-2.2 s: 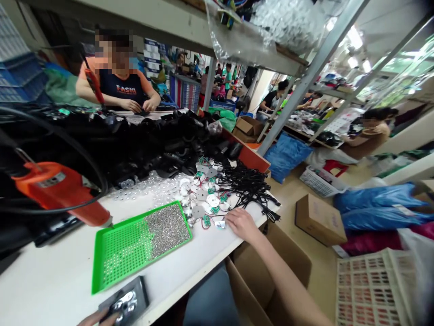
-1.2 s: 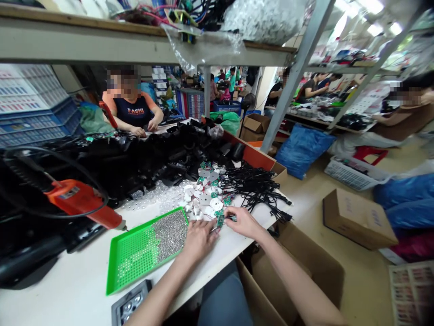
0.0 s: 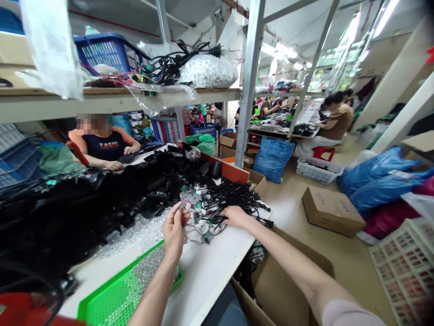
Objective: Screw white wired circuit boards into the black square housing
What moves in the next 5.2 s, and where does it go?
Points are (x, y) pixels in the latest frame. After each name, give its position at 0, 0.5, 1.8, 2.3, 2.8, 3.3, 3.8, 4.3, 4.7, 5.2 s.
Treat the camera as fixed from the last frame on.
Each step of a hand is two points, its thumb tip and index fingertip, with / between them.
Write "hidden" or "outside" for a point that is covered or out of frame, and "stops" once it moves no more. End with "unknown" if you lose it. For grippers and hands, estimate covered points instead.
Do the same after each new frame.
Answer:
white wired circuit board assembly with black cable: (182, 211) (182, 216) (187, 250) (176, 282) (177, 309) (197, 286) (197, 287) (199, 277) (199, 274) (181, 293)
left hand: (180, 209)/(180, 204) (184, 219)/(183, 213) (177, 255)/(181, 245) (159, 292)/(159, 284) (167, 310)/(170, 297) (199, 291)/(195, 279) (201, 284)/(204, 285) (193, 273)/(197, 290) (194, 265)/(201, 280) (163, 279)/(178, 275)
right hand: (224, 220)/(223, 219) (225, 191)/(227, 191) outside (205, 288)/(199, 285) (192, 276)/(192, 276) (201, 271)/(203, 277) (199, 277)/(202, 274) (208, 261)/(211, 259) (207, 276)/(196, 265) (214, 285)/(212, 282)

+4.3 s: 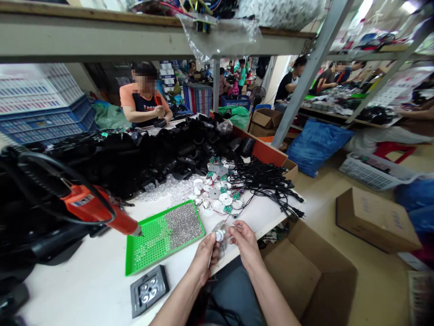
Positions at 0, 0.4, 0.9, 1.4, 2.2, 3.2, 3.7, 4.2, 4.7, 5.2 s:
white wired circuit board assembly with black cable: (219, 236) (220, 234) (202, 243) (200, 266) (162, 298) (151, 297) (149, 297) (152, 292) (153, 291) (155, 292)
black square housing: (149, 290) (149, 290) (149, 290) (149, 290) (149, 290) (148, 298) (144, 298) (149, 292) stops
left hand: (216, 231)/(216, 245) (217, 226)/(221, 239) (191, 228)/(201, 229) (185, 240)/(196, 244) (146, 297)/(160, 282) (151, 316)/(140, 287) (145, 317)/(138, 288) (144, 298)/(144, 286) stops
right hand: (230, 226)/(231, 225) (227, 238)/(218, 226) (231, 246)/(230, 243) (204, 289)/(203, 251) (177, 301)/(162, 303) (159, 309)/(151, 304) (164, 306)/(150, 299) (159, 303)/(147, 298) (207, 284)/(209, 289) outside

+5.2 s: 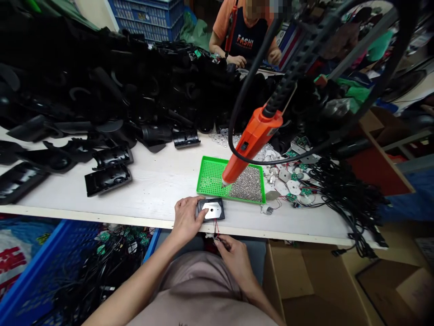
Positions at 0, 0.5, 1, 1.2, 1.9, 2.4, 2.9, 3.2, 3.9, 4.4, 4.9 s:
orange electric screwdriver: (252, 143) (252, 143) (252, 143) (252, 143) (252, 143) (252, 143) (252, 143) (252, 143) (272, 139) (276, 161) (259, 162)
right hand: (218, 242)/(215, 242) (231, 246)/(229, 253) (206, 260)/(207, 241) (210, 247)/(219, 236) (235, 242)/(229, 229) (220, 214)/(210, 208) (217, 213)/(202, 204) (218, 215)/(203, 202) (233, 149)/(239, 137) (248, 161)/(243, 149) (241, 166)/(230, 153)

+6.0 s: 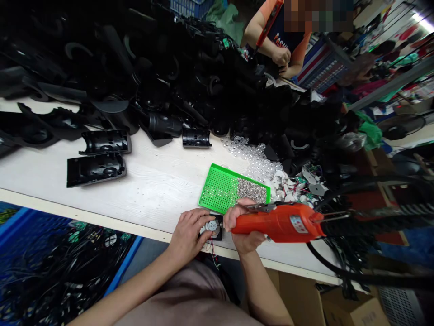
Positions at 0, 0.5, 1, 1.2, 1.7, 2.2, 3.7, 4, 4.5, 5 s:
orange electric screwdriver: (278, 223) (269, 198) (263, 181) (260, 181) (302, 192) (289, 220) (245, 232) (266, 234) (247, 179) (295, 198)
left hand: (210, 229)/(214, 219) (209, 229)/(214, 219) (207, 228)/(202, 211) (206, 228)/(201, 211) (202, 230)/(203, 209) (206, 236)/(208, 234) (202, 233)/(203, 216) stops

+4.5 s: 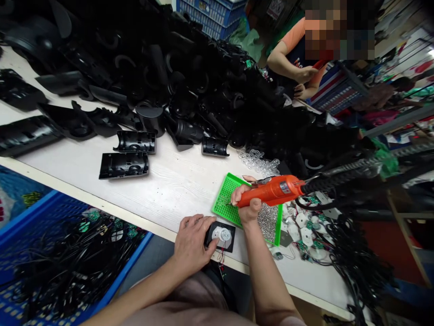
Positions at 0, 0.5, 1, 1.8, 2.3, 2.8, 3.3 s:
orange electric screwdriver: (270, 192) (326, 215) (281, 238) (272, 196) (253, 192) (314, 256) (291, 253)
right hand: (256, 200)/(239, 191) (303, 227)/(270, 185) (263, 260)/(239, 215) (256, 206)/(237, 186) (235, 199)/(224, 182) (300, 275)/(271, 222) (267, 264)/(250, 232)

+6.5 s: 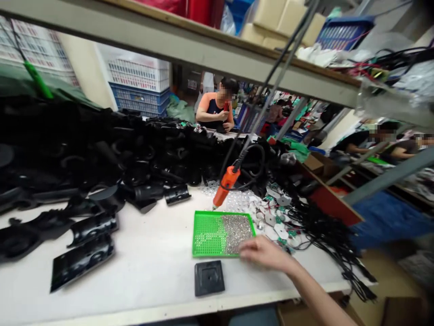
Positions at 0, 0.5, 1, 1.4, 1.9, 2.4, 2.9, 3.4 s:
black square housing: (209, 278) (209, 278) (209, 278) (209, 278) (209, 278) (213, 278) (210, 272) (209, 268)
clear plastic four-lens piece: hidden hidden (239, 235) (233, 298) (218, 291) (213, 277) (220, 270) (220, 270)
right hand: (240, 256)/(234, 256) (221, 189)/(224, 184) (243, 229)/(240, 228) (241, 290)/(236, 287) (229, 312)/(218, 299) (216, 293)/(209, 279) (307, 265)/(296, 254) (322, 245)/(315, 243)

